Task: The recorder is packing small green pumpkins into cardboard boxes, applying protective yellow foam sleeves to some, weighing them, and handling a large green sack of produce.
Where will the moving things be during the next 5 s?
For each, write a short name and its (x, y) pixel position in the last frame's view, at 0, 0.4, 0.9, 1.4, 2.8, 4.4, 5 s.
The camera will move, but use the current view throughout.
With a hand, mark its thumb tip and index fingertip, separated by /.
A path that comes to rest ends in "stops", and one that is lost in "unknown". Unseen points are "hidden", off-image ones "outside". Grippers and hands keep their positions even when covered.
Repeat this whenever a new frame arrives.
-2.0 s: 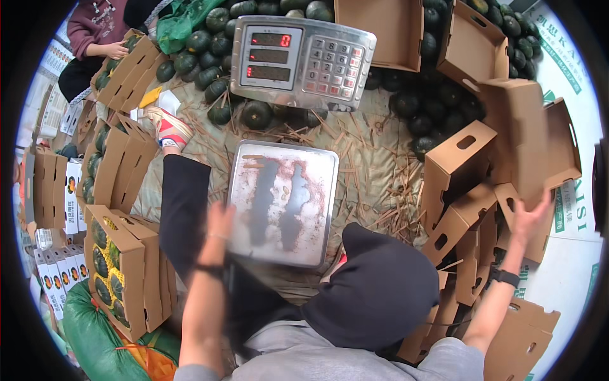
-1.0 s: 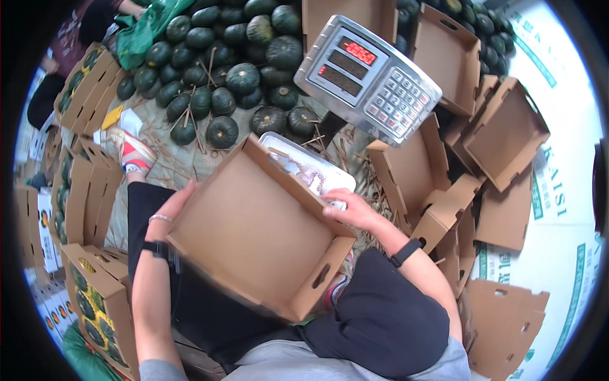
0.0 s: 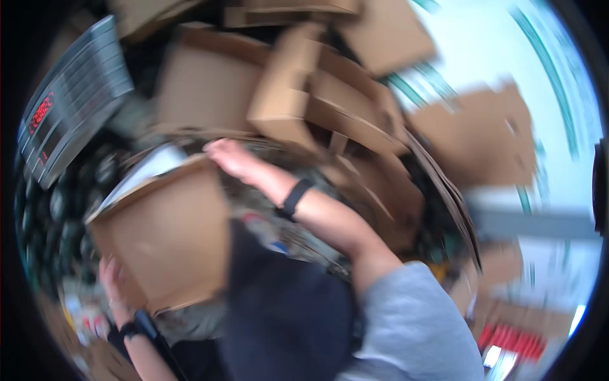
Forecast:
grey-green pumpkin: hidden hidden hidden hidden (121, 262) (113, 227) (113, 227)
small deep green pumpkin: (93, 249) (93, 249) (93, 249) (93, 249) (93, 249) (90, 271) (161, 198)
small olive green pumpkin: hidden hidden hidden hidden hidden (77, 225) (87, 218)
left hand: (111, 258)/(109, 249) (95, 320)/(91, 308) outside/(215, 380) (222, 360)/(228, 350) (76, 221)/(64, 208) (88, 272)/(83, 261) (88, 229)/(79, 201)
right hand: (206, 150)/(209, 155) (309, 245)/(311, 238) (348, 281)/(348, 283) (351, 221)/(352, 221) (118, 266)/(123, 233) (152, 257)/(144, 233) (155, 219)/(153, 170)

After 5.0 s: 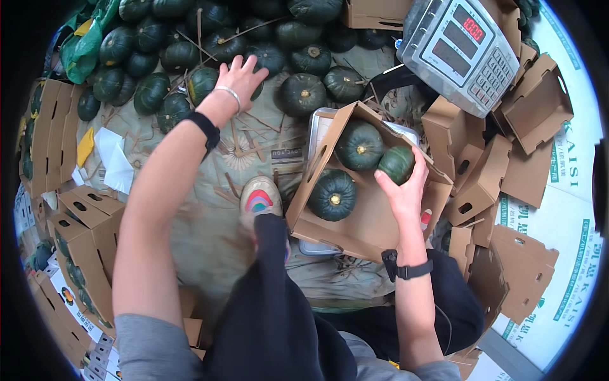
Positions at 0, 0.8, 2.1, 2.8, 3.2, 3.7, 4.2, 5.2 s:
small olive green pumpkin: (251, 88) (385, 209) (375, 207) stops
grey-green pumpkin: (303, 94) (309, 93) (416, 178) (421, 191) stops
green pumpkin with yellow patch: (203, 86) (203, 86) (240, 150) (400, 218) (403, 230) stops
bunch of yellow foam sleeves: hidden hidden hidden hidden hidden hidden outside (353, 369)
left hand: (244, 98)/(262, 66) (295, 108)/(322, 79) (213, 130)/(245, 123) (180, 340)/(173, 280) outside outside outside (311, 342)/(318, 337)
right hand: (378, 173)/(415, 144) (375, 217)/(397, 188) (422, 180)/(438, 169) (427, 205)/(412, 189) (402, 161)/(403, 155) (387, 161)/(383, 147) (359, 181)/(355, 158) (369, 371)/(342, 354)

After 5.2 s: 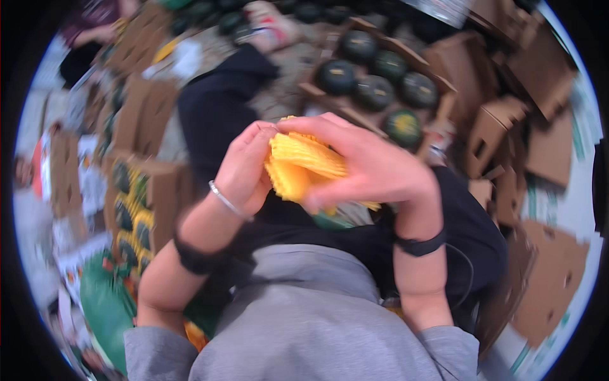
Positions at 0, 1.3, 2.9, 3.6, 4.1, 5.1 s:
dark blue-green pumpkin: (337, 77) (337, 77) (312, 144) (333, 88) (335, 93) (335, 93)
bunch of yellow foam sleeves: (303, 167) (370, 159) stops
yellow foam sleeve: hidden (317, 144) (297, 136) (323, 81) (329, 113) (329, 113)
yellow foam sleeve: hidden hidden hidden hidden (336, 168) (348, 157)
left hand: (275, 129)/(284, 132) (313, 117)/(334, 102) (324, 170)/(297, 107) (308, 101)/(309, 97) (335, 155)/(335, 120) (339, 156)/(339, 153)
right hand: (326, 198)/(297, 130) (336, 167)/(344, 145) (300, 183)/(315, 117) (326, 102)/(334, 77) (357, 160)/(361, 142) (376, 121)/(380, 95)

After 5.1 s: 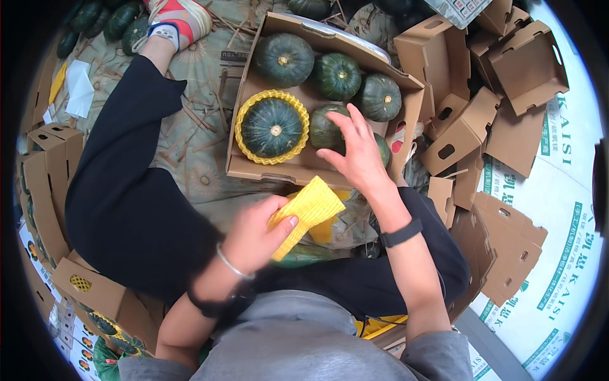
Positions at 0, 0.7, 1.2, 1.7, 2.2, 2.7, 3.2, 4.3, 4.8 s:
small olive green pumpkin: (327, 127) (327, 127) (327, 127) (332, 159) (315, 261) (304, 255) (333, 135) (335, 149) (335, 149)
yellow foam sleeve: (304, 213) (298, 262) (298, 304) (323, 152) (303, 229) (274, 245) (310, 122) (341, 195) (341, 195)
yellow foam sleeve: hidden hidden hidden hidden hidden hidden hidden (338, 305) (325, 266)
left hand: (294, 217)/(291, 206) (279, 233)/(294, 219) (296, 285)/(330, 229) (291, 143)/(296, 137) (265, 208)/(318, 214) (305, 266)/(261, 196) (294, 209)/(292, 182) (330, 275)/(336, 220) (319, 265)/(330, 218)
right hand: (329, 146)/(336, 113) (328, 255)/(321, 233) (334, 293)/(332, 266) (353, 135)/(360, 129) (354, 209)/(334, 193) (289, 265)/(301, 228) (310, 150)/(313, 107) (349, 260)/(343, 232) (333, 255)/(333, 238)

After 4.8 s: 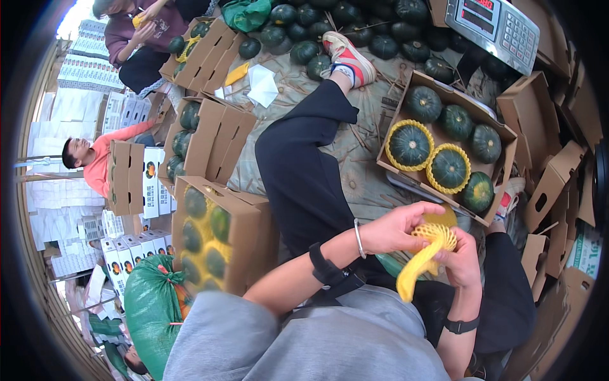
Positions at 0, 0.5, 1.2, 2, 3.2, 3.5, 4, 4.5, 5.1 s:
small olive green pumpkin: (448, 169) (448, 169) (448, 169) (448, 169) (439, 157) stops
green pumpkin with yellow patch: (477, 192) (477, 192) (477, 191) (429, 229) (470, 180) (475, 182) stops
yellow foam sleeve: (444, 190) (444, 190) (444, 190) (444, 190) (452, 165) (436, 176) stops
yellow foam sleeve: (426, 252) (452, 225) (489, 197) (468, 221) (473, 171) (474, 201) stops
yellow foam sleeve: hidden hidden hidden hidden hidden hidden (410, 230) (412, 221) (414, 206)
left hand: (424, 240)/(441, 207) (416, 212)/(422, 198) (468, 195)/(469, 194) (422, 213)/(441, 218) (444, 180)/(463, 155) (434, 168)/(436, 143) (400, 212)/(402, 182) (398, 223)/(400, 218) (406, 212)/(399, 178)
right hand: (435, 246)/(439, 233) (439, 220)/(451, 224) (494, 179)/(494, 181) (471, 209)/(465, 198) (458, 191)/(469, 161) (450, 212)/(463, 209) (424, 220)/(433, 213) (385, 248)/(395, 219) (418, 207)/(436, 171)

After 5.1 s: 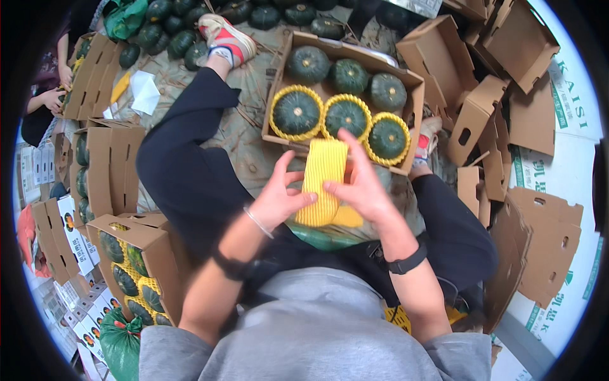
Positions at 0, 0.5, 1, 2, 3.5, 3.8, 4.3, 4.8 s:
grey-green pumpkin: (308, 65) (308, 65) (308, 65) (321, 168) (298, 71) (304, 74) stops
yellow foam sleeve: (322, 181) (316, 205) (309, 198) (329, 127) (284, 61) (313, 92) stops
yellow foam sleeve: hidden hidden hidden hidden hidden hidden (342, 182) (340, 202)
left hand: (316, 188)/(300, 153) (291, 168)/(305, 162) (293, 162)/(310, 131) (285, 127)/(318, 124) (282, 117)/(276, 107) (303, 128)/(297, 109) (335, 199)/(318, 154) (334, 185)/(332, 185)
right hand: (328, 179)/(338, 136) (339, 185)/(335, 172) (339, 207)/(333, 185) (354, 115)/(346, 127) (301, 109)/(298, 82) (321, 202)/(322, 177) (344, 168)/(347, 141) (365, 176)/(366, 169)

